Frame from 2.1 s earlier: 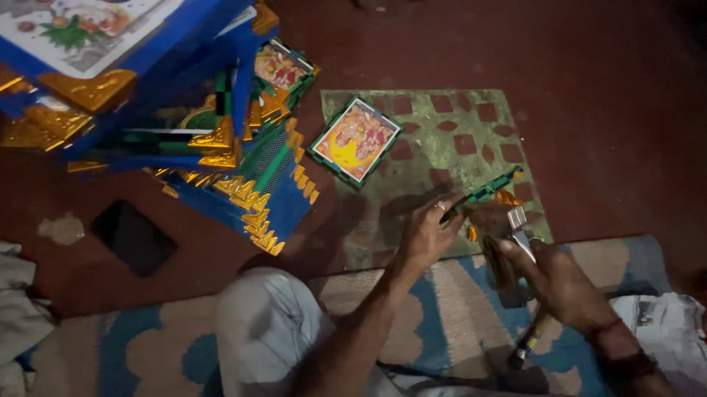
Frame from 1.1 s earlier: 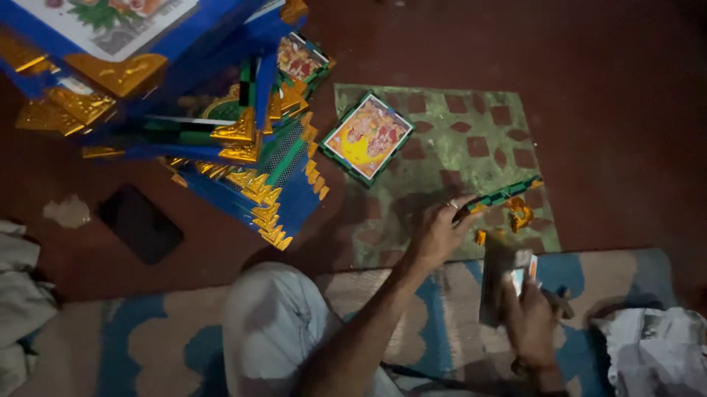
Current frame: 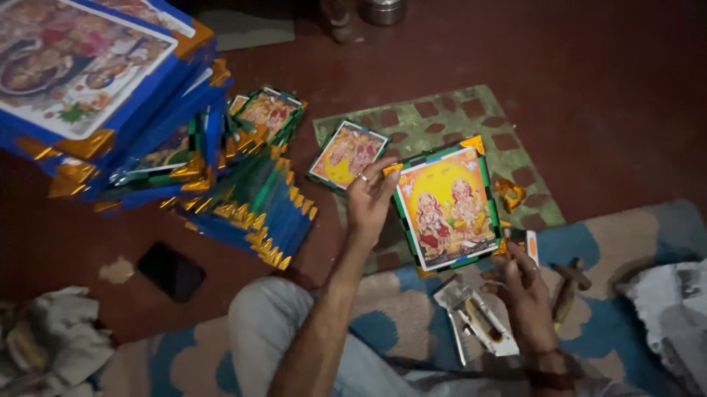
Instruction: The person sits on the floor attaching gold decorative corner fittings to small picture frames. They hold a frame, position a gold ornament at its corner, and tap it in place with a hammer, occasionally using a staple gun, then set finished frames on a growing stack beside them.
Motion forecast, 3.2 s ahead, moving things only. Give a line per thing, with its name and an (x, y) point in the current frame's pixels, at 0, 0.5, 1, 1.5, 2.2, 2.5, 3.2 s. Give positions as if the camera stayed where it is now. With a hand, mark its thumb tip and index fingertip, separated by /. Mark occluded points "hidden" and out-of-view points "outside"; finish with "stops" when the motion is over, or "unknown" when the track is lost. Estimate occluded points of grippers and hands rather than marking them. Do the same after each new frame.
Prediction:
small green picture frame with gold corners: (447, 207) (438, 239) (441, 245) (442, 243) (427, 253) (419, 238) (444, 237)
left hand: (395, 177)/(394, 163) (387, 190)/(392, 182) (391, 192)/(399, 183) (394, 191)/(401, 181) (366, 184)/(381, 173) (363, 189)/(385, 172) (377, 180)/(387, 178)
right hand: (517, 266)/(507, 250) (482, 287)/(472, 297) (481, 296)/(469, 298) (477, 294)/(466, 295) (456, 309)/(469, 294) (451, 306)/(465, 296) (475, 296)/(486, 284)

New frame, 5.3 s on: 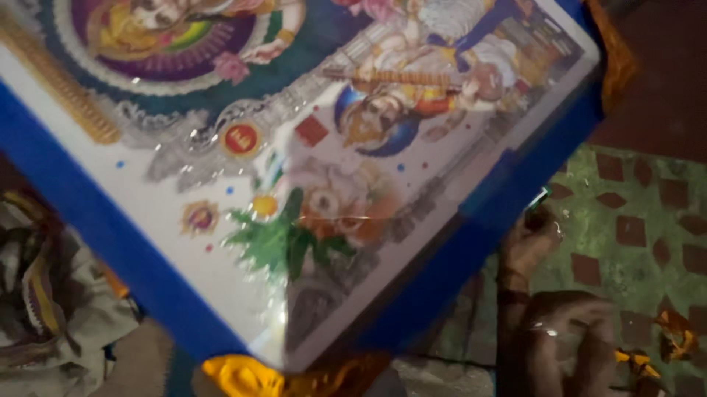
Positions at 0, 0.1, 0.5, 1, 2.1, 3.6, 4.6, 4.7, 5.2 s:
small green picture frame with deity print: (537, 200) (512, 213) (482, 202) (489, 240) (570, 323) (571, 332) (584, 340) (590, 345) (629, 370)
left hand: (558, 303)/(544, 279) (556, 303)/(540, 279) (505, 282)/(481, 272) (455, 250)/(421, 238) (551, 306)/(548, 282) (555, 319)/(549, 288) (562, 327)/(561, 298) (570, 333)/(569, 303) (596, 353)/(605, 335)
right hand: (537, 275)/(535, 240) (511, 214)/(533, 192) (497, 204)/(524, 192) (527, 262)/(537, 260) outside outside outside outside outside

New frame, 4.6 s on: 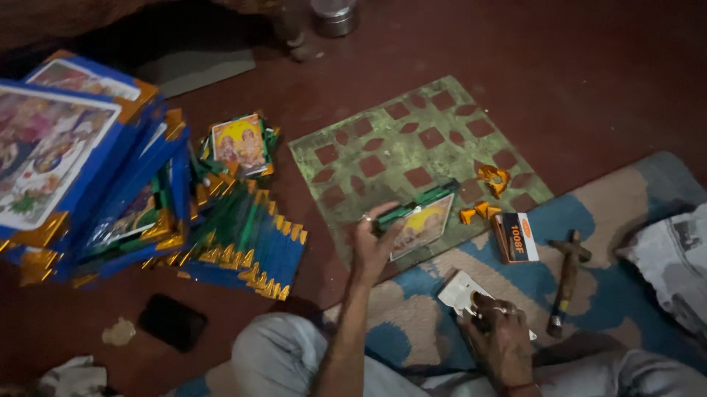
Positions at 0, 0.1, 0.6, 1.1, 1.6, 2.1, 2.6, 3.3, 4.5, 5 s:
small green picture frame with deity print: (420, 221) (422, 221) (426, 216) (426, 215) (430, 213) (429, 212) (430, 216) (430, 216) (436, 213) (437, 212)
gold corner fitting: hidden hidden hidden hidden (426, 249) (449, 233) (473, 215) (458, 201) hidden (473, 211)
left hand: (402, 222)/(396, 206) (407, 222)/(399, 206) (411, 221)/(406, 207) (412, 220)/(407, 206) (416, 219)/(410, 205) (413, 220)/(408, 205) (414, 222)/(412, 207) (416, 224)/(412, 209) (418, 219)/(415, 206) (420, 221)/(417, 206)
right hand: (461, 324)/(476, 307) (460, 330)/(480, 299) (489, 278)/(496, 274) (470, 219)/(479, 218) (487, 254)/(484, 258) (439, 258)/(447, 250) (497, 224)/(491, 214) (480, 203)/(467, 187) (480, 262)/(490, 259) (489, 221)/(495, 213)

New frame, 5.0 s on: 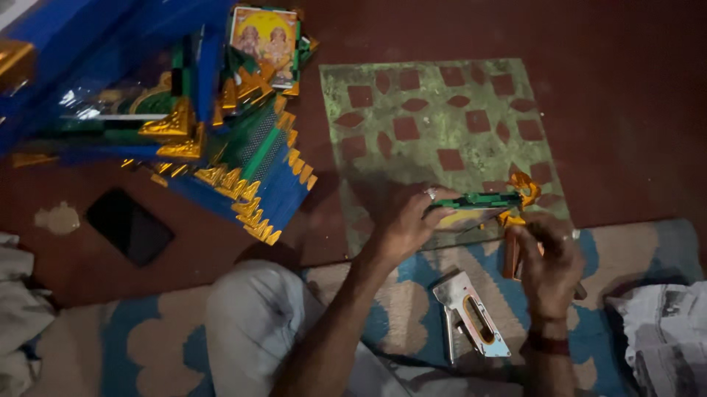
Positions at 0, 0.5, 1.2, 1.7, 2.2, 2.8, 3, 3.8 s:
small green picture frame with deity print: (475, 208) (470, 210) (474, 208) (446, 216) (442, 213) (450, 207) (452, 207) (442, 213)
metal staple gun: (468, 316) (468, 316) (468, 316) (468, 316) (468, 316) (466, 309) (472, 303) (535, 239)
gold corner fitting: (513, 221) (510, 202) (496, 204) (494, 208) (491, 200) (493, 194) (493, 193) hidden
left hand: (452, 211)/(455, 194) (449, 214)/(455, 196) (487, 222)/(471, 200) (493, 219)/(486, 209) (491, 210)/(480, 198) (492, 201)/(478, 200) (494, 199)/(480, 192) (486, 197)/(487, 196)
right hand: (515, 233)/(525, 227) (510, 211)/(507, 191) (493, 213)/(502, 208) (495, 212)/(495, 205) (493, 212)/(492, 212) (439, 327)/(464, 307) (481, 307)/(477, 302) (534, 221)/(545, 244)

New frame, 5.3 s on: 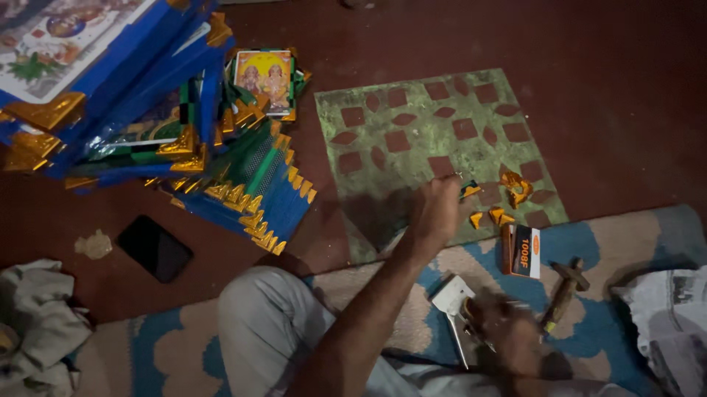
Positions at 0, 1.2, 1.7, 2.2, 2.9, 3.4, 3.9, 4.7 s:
small green picture frame with deity print: (436, 210) (441, 210) (439, 209) (452, 193) (461, 179) (465, 179) (468, 180) (462, 181)
metal staple gun: (464, 316) (474, 318) (474, 318) (474, 318) (491, 292) (461, 237) (460, 228) (467, 313)
wooden-handled hammer: (562, 298) (501, 205) (567, 239) (572, 295) stops
gold corner fitting: (471, 192) (475, 193) (471, 192) (441, 170) (428, 209) hidden hidden (430, 206)
left hand: (473, 200)/(460, 190) (476, 205)/(461, 195) (475, 200)/(459, 192) (449, 176)/(438, 160) (432, 211)/(427, 193) (432, 213)/(434, 192) (434, 215)/(435, 191) (434, 211)/(429, 192)
right hand: (490, 306)/(501, 304) (512, 233)/(509, 241) (564, 263)/(551, 266) (512, 308)/(524, 294) (497, 306)/(497, 295) (469, 238)/(489, 251) (457, 231)/(482, 229) (467, 322)/(479, 313)

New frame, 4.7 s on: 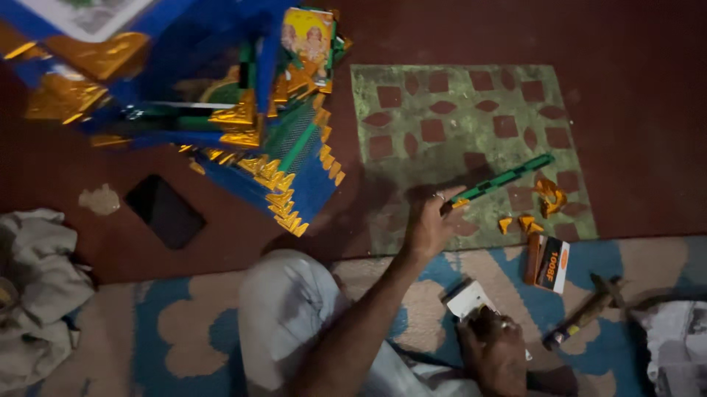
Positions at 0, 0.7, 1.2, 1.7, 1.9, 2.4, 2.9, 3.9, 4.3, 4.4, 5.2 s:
small green picture frame with deity print: (498, 182) (499, 183) (502, 186) (503, 184) (503, 186) (496, 190) (474, 199) (481, 197) (488, 199) (487, 198) (485, 204)
wooden-handled hammer: (583, 313) (626, 292) (526, 216) (485, 211) (503, 219) (604, 304) (598, 303) stops
gold corner fitting: (460, 203) (462, 204) (466, 206) (463, 206) (467, 205) (453, 204) (418, 197) (429, 195) (435, 200) (433, 200) hidden
gold corner fitting: (526, 223) (526, 223) (526, 223) (526, 223) (526, 223) (526, 223) (526, 223) (526, 223) (504, 238) (522, 226) (532, 203)
left hand: (463, 209)/(460, 188) (464, 209)/(458, 190) (471, 213)/(468, 196) (471, 210)/(467, 194) (470, 212)/(464, 194) (459, 210)/(456, 191) (425, 202)/(429, 183) (438, 203)/(438, 182) (446, 205)/(448, 185) (447, 205)/(449, 185) (457, 212)/(453, 191)
right hand: (474, 323)/(487, 316) (603, 308)/(584, 306) (523, 256)/(524, 235) (506, 243)/(507, 233) (508, 245)/(504, 237) (588, 309)/(580, 311) (510, 251)/(515, 245) (514, 253)/(513, 255) (508, 244)/(512, 234) (523, 236)/(528, 227) (528, 212)/(526, 194)

